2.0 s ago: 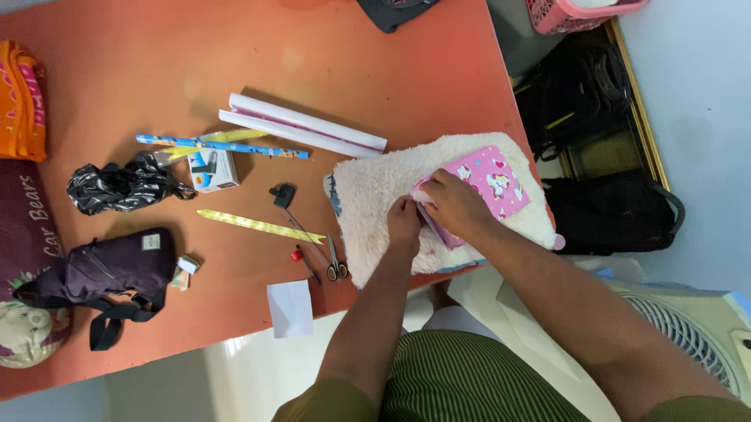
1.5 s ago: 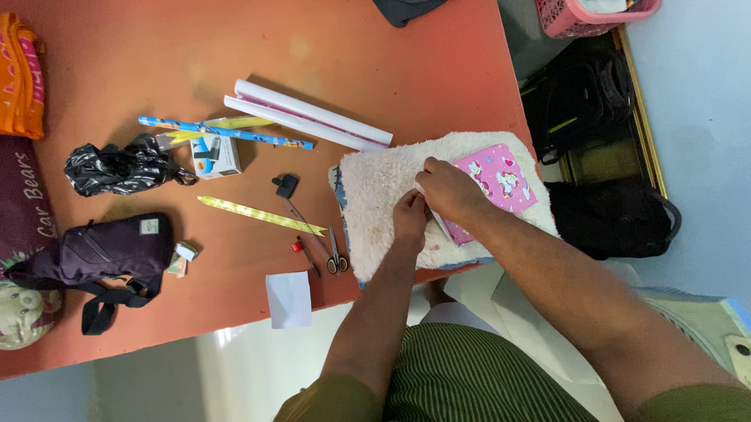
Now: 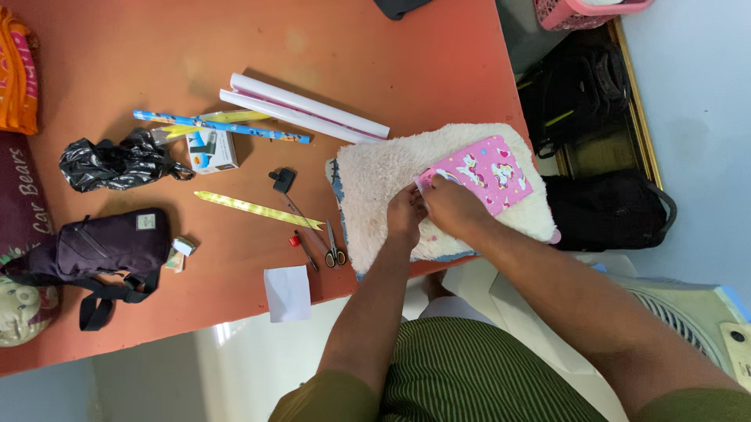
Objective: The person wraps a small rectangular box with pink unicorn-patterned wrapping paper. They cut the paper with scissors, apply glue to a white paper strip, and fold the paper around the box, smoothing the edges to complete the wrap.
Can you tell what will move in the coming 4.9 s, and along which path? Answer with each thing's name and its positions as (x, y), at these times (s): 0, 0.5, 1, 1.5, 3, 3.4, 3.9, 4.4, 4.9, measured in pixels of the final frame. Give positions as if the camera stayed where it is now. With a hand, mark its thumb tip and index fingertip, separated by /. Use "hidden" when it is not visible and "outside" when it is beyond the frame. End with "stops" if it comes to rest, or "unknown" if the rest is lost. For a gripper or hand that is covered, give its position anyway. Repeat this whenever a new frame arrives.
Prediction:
small white glue stick: (427, 178) (516, 165) (526, 157) (530, 156) (532, 162) (533, 161) (547, 158) (551, 165) (545, 164)
left hand: (409, 190)/(423, 180) (411, 193)/(425, 188) (423, 194)/(425, 184) (425, 209)/(436, 205) (404, 185)/(392, 169) (422, 229)/(415, 222) (441, 225)/(431, 214) (445, 212)/(434, 204) (436, 209)/(432, 191)
right hand: (434, 205)/(432, 198) (516, 172)/(520, 166) (530, 156)/(526, 153) (534, 155)/(530, 151) (528, 157)/(523, 155) (530, 157)/(524, 155) (546, 154)/(539, 151) (546, 159)/(543, 158) (539, 158)/(539, 157)

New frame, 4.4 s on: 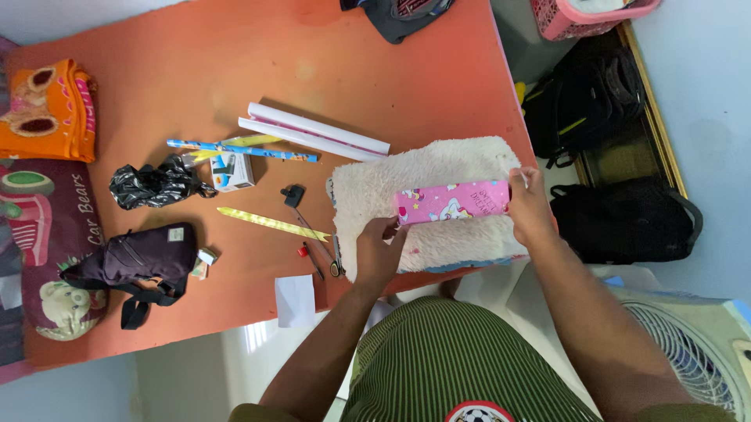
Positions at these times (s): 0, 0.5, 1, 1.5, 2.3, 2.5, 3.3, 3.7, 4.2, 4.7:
left hand: (404, 226)/(397, 218) (399, 222)/(395, 206) (394, 206)/(391, 199) (404, 219)/(397, 205) (396, 211)/(392, 204) (395, 207)/(392, 198) (397, 199)/(393, 178) (390, 194)/(392, 171) (391, 196)/(390, 172) (399, 192)/(387, 175)
right hand: (514, 172)/(515, 172) (509, 172)/(514, 171) (508, 170)/(513, 169) (506, 170)/(510, 170) (506, 172)/(511, 171) (505, 169)/(512, 167) (506, 171)/(497, 177) (516, 162)/(497, 158) (520, 159)/(498, 155) (520, 158)/(513, 158)

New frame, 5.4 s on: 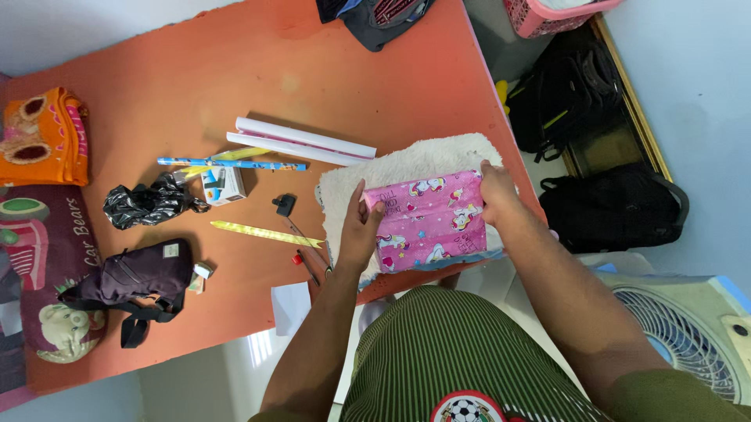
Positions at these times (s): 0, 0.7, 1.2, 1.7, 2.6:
box wrapped in pink unicorn paper: (427, 222) (403, 227) (404, 215) (396, 212) (393, 221)
small white glue stick: hidden (478, 171) (446, 186) (451, 197) (428, 213)
left hand: (382, 207)/(364, 182) (378, 234)/(339, 211) (377, 220)/(356, 201) (367, 216)/(350, 201) (371, 225)/(353, 204)
right hand: (484, 160)/(471, 167) (488, 171)/(478, 173) (454, 180)/(442, 174) (457, 203)/(448, 200) (435, 215)/(426, 206)

